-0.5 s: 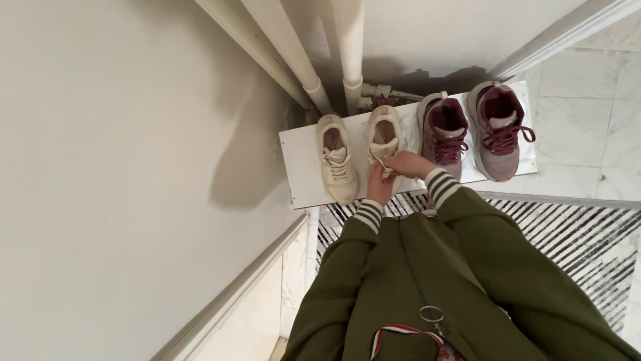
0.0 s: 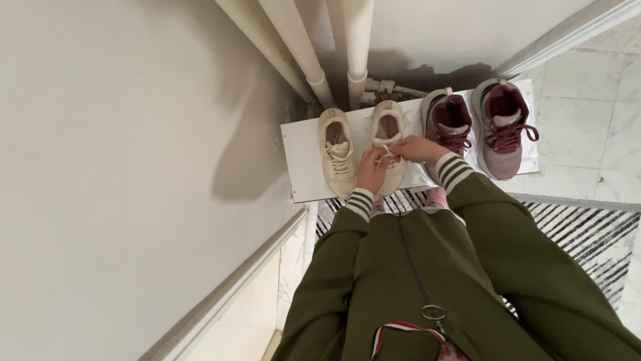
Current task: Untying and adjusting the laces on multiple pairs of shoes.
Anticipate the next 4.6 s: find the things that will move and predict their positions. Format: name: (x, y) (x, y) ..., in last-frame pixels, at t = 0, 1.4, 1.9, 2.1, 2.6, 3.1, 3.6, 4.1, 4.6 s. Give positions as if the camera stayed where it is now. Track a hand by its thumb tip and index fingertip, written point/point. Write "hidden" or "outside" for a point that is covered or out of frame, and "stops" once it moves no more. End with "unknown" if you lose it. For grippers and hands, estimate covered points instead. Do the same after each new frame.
left hand: (388, 159)/(386, 157) (369, 160)/(371, 164) (364, 155)/(366, 160) (360, 153)/(363, 159) (375, 154)/(375, 159) (388, 163)/(387, 166) (391, 164)/(385, 166) (381, 152)/(379, 153) (359, 158)/(361, 159)
right hand: (389, 151)/(400, 161) (414, 140)/(421, 140) (417, 140)/(423, 140) (417, 138)/(422, 139) (394, 170)/(393, 168) (389, 164)/(385, 163) (388, 163)/(393, 154) (390, 158)/(393, 151) (401, 154)/(407, 155)

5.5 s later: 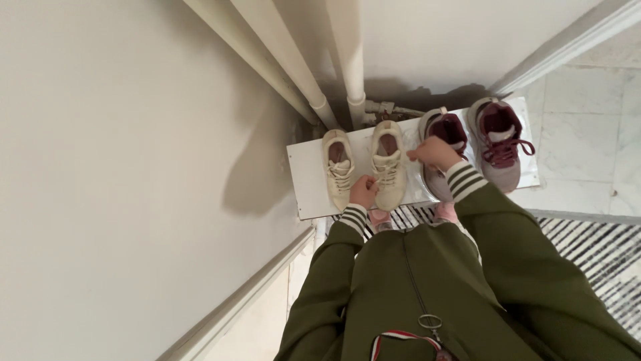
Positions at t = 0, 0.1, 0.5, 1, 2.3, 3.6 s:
left hand: (375, 185)/(375, 183) (382, 187)/(380, 184) (397, 184)/(396, 182) (375, 180)/(370, 172) (395, 188)/(394, 185) (366, 174)/(368, 174)
right hand: (410, 155)/(415, 161) (405, 145)/(407, 150) (398, 159)/(397, 162) (395, 174)/(396, 181) (397, 183)/(396, 180) (396, 171)/(404, 168)

